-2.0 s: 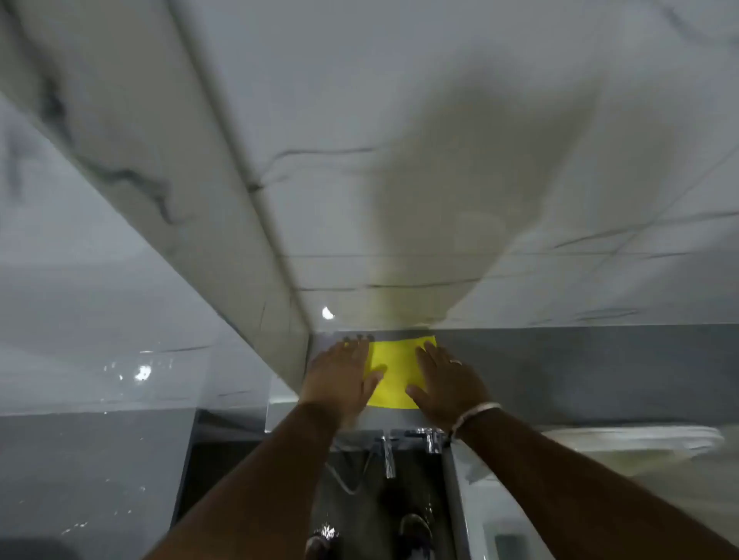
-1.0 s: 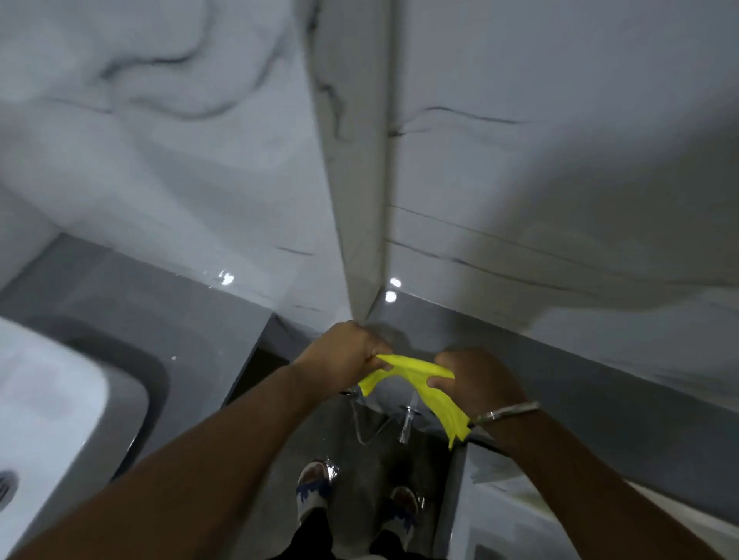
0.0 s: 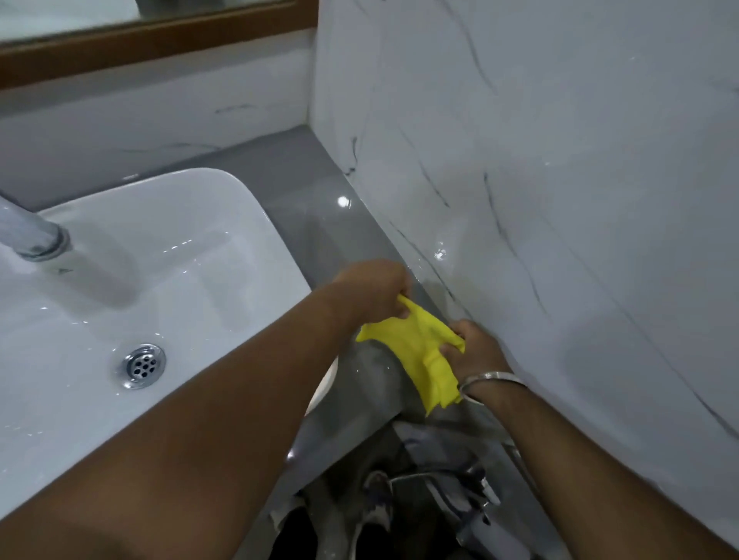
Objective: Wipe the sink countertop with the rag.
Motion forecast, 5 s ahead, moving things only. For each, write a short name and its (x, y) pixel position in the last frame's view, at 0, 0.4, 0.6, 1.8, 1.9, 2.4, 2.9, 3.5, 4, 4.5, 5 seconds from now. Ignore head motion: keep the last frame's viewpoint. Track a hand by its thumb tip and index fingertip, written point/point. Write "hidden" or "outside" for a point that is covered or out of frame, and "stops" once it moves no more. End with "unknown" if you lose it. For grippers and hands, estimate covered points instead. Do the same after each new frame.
yellow rag: (418, 344) (407, 328) (399, 321) (368, 310) (380, 319) (369, 316) (367, 315) (384, 317) (398, 336) (411, 350) (418, 336)
left hand: (407, 309)/(406, 295) (392, 319)/(389, 297) (373, 379)/(373, 320) (355, 377)/(345, 287) (359, 379)/(352, 289) (365, 385)/(360, 295) (360, 383)/(356, 287) (360, 384)/(357, 286) (361, 379)/(355, 285) (362, 387)/(357, 286) (362, 388)/(357, 286)
right hand: (441, 348)/(445, 334) (425, 346)/(431, 316) (403, 344)/(402, 300) (345, 326)/(340, 291) (354, 323)/(348, 291) (347, 320)/(340, 289) (343, 319)/(336, 294) (356, 307)/(359, 279) (372, 341)/(368, 306) (385, 344)/(385, 308) (400, 330)/(403, 298)

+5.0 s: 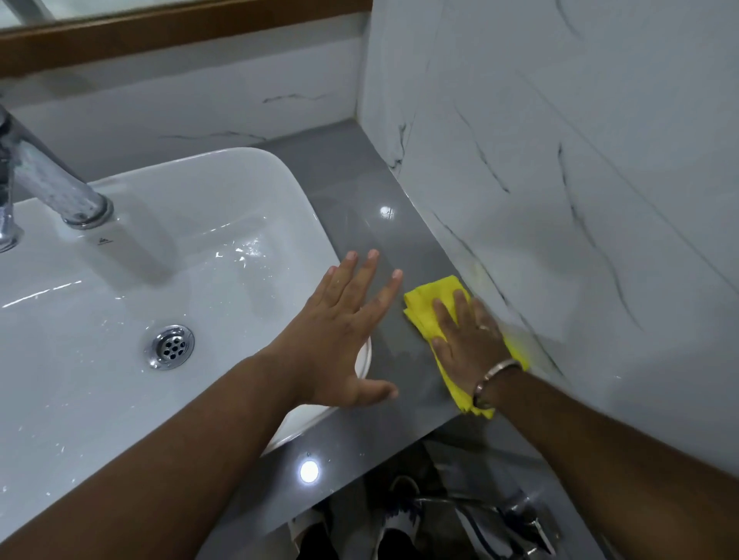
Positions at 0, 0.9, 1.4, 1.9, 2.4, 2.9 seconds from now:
yellow rag: (462, 341) (435, 392) (393, 425) (318, 467) (232, 532) (261, 496)
left hand: (398, 388)/(398, 272) (399, 376)/(393, 272) (245, 491)/(180, 380) (188, 499)/(133, 393) stops
right hand: (442, 333)/(447, 298) (399, 423)/(402, 376) (371, 454)/(376, 403) (284, 503)/(290, 448) outside/(200, 503) (220, 541)/(223, 487)

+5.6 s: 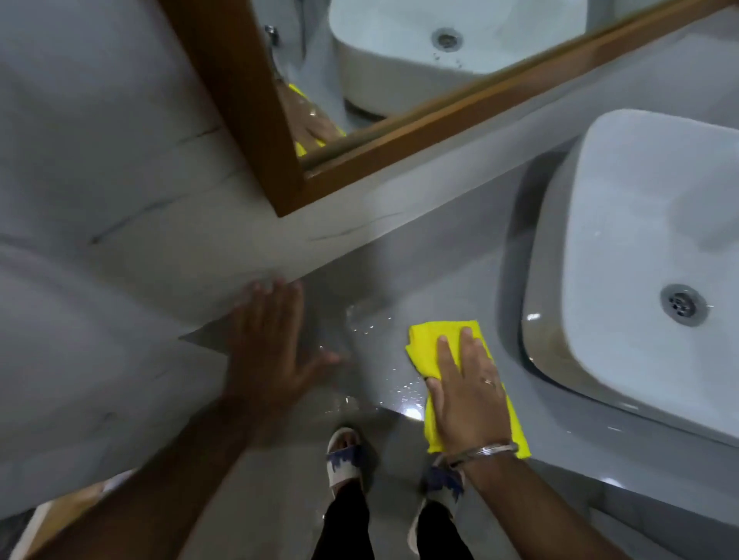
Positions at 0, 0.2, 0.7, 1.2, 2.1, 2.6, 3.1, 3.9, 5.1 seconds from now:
yellow rag: (464, 387) (467, 379) (419, 349) (418, 383) (408, 379) (409, 357) (396, 352) (389, 349) (245, 349)
left hand: (332, 343)/(292, 284) (309, 364)/(284, 303) (309, 364)/(289, 301) (306, 366)/(287, 301) (306, 368)/(286, 303) (305, 370)/(286, 303) (312, 370)/(295, 303) (442, 369)/(428, 318) (275, 366)/(289, 332)
right hand: (438, 378)/(449, 341) (441, 360)/(455, 329) (398, 346)/(398, 313) (388, 380)/(383, 343) (390, 386)/(374, 345) (386, 364)/(367, 327) (378, 353)/(373, 312) (447, 365)/(485, 332) (450, 366)/(484, 331)

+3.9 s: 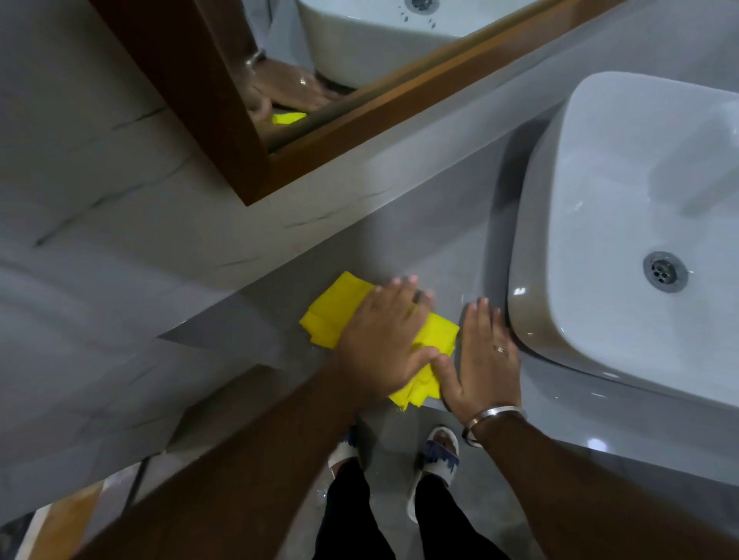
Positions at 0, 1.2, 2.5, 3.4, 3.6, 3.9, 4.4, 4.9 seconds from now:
yellow rag: (375, 335) (227, 344) (343, 346) (423, 337) (446, 344) (430, 370) (453, 395) (472, 390)
left hand: (429, 352)/(413, 301) (260, 359)/(271, 323) (379, 355)/(377, 313) (328, 347)/(304, 280) (327, 347)/(303, 280) (326, 349)/(303, 281) (328, 349)/(303, 282) (385, 348)/(354, 277)
right hand: (434, 347)/(470, 311) (436, 348)/(469, 310) (481, 397)/(489, 338) (390, 346)/(411, 298) (413, 328)/(433, 288) (403, 373)/(404, 328) (433, 392)/(434, 349) (442, 412)/(457, 359)

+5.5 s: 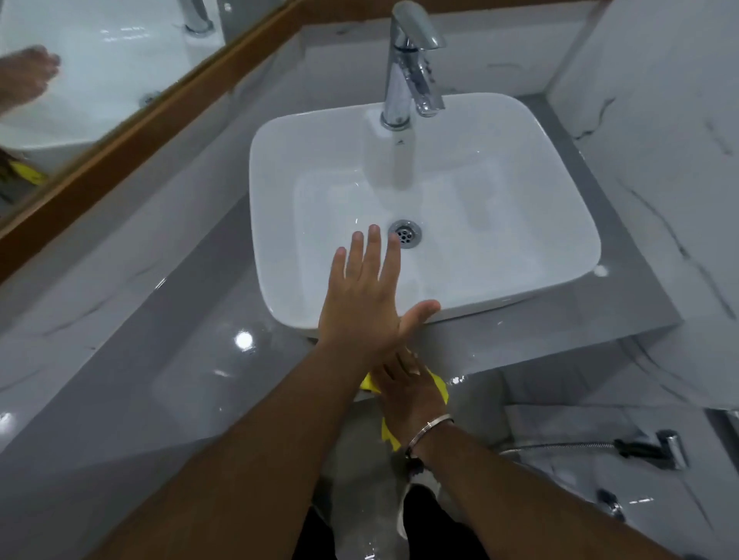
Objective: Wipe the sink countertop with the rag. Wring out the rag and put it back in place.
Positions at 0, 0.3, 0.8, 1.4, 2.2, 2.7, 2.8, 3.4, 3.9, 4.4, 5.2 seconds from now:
yellow rag: (404, 393) (432, 370) (440, 360) (510, 363) (582, 279) (578, 266) (600, 304) (606, 312) (608, 317) (699, 279) (438, 218)
left hand: (432, 299)/(387, 241) (428, 299)/(382, 245) (426, 298)/(382, 247) (600, 269)/(566, 215) (595, 257)/(573, 206) (599, 253)/(575, 205) (600, 253)/(576, 205) (648, 283)/(639, 232) (591, 318)/(593, 281) (664, 258)/(657, 255) (396, 220)/(388, 164)
right hand: (385, 418)/(369, 361) (432, 383)/(419, 348) (432, 391)/(424, 348) (509, 350)/(504, 322) (550, 271)/(554, 245) (540, 269)/(539, 239) (568, 306)/(549, 278) (602, 328)/(605, 298) (608, 326)/(618, 304) (691, 272)/(699, 262) (405, 230)/(405, 233)

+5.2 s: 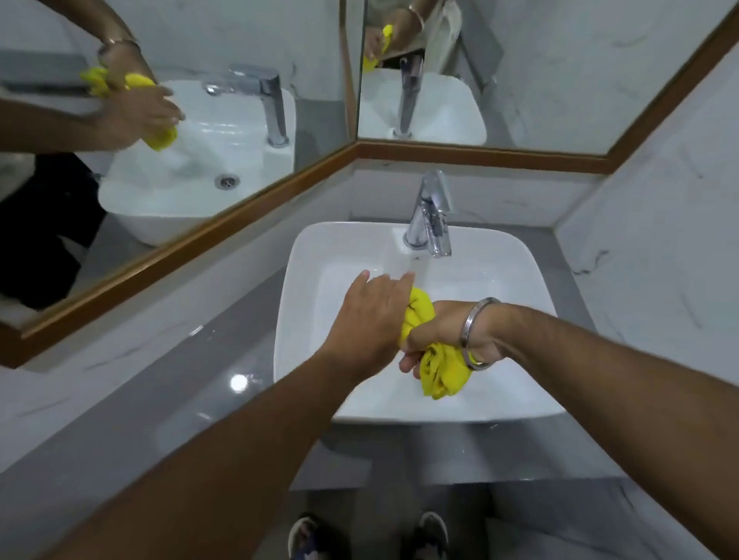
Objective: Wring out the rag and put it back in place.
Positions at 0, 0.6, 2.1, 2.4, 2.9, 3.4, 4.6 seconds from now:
yellow rag: (432, 344) (429, 318) (455, 325) (449, 319) (463, 338) (475, 306) (529, 382)
left hand: (398, 334)/(400, 288) (428, 334)/(410, 343) (434, 323)/(433, 317) (449, 339)/(438, 339) (496, 331)/(482, 337) (425, 326)/(444, 302) (538, 342)/(532, 340)
right hand: (402, 352)/(402, 354) (444, 314)/(445, 315) (451, 357)/(465, 348) (459, 321)/(461, 310) (467, 307)/(453, 292) (479, 320)/(489, 308) (570, 382)/(578, 385)

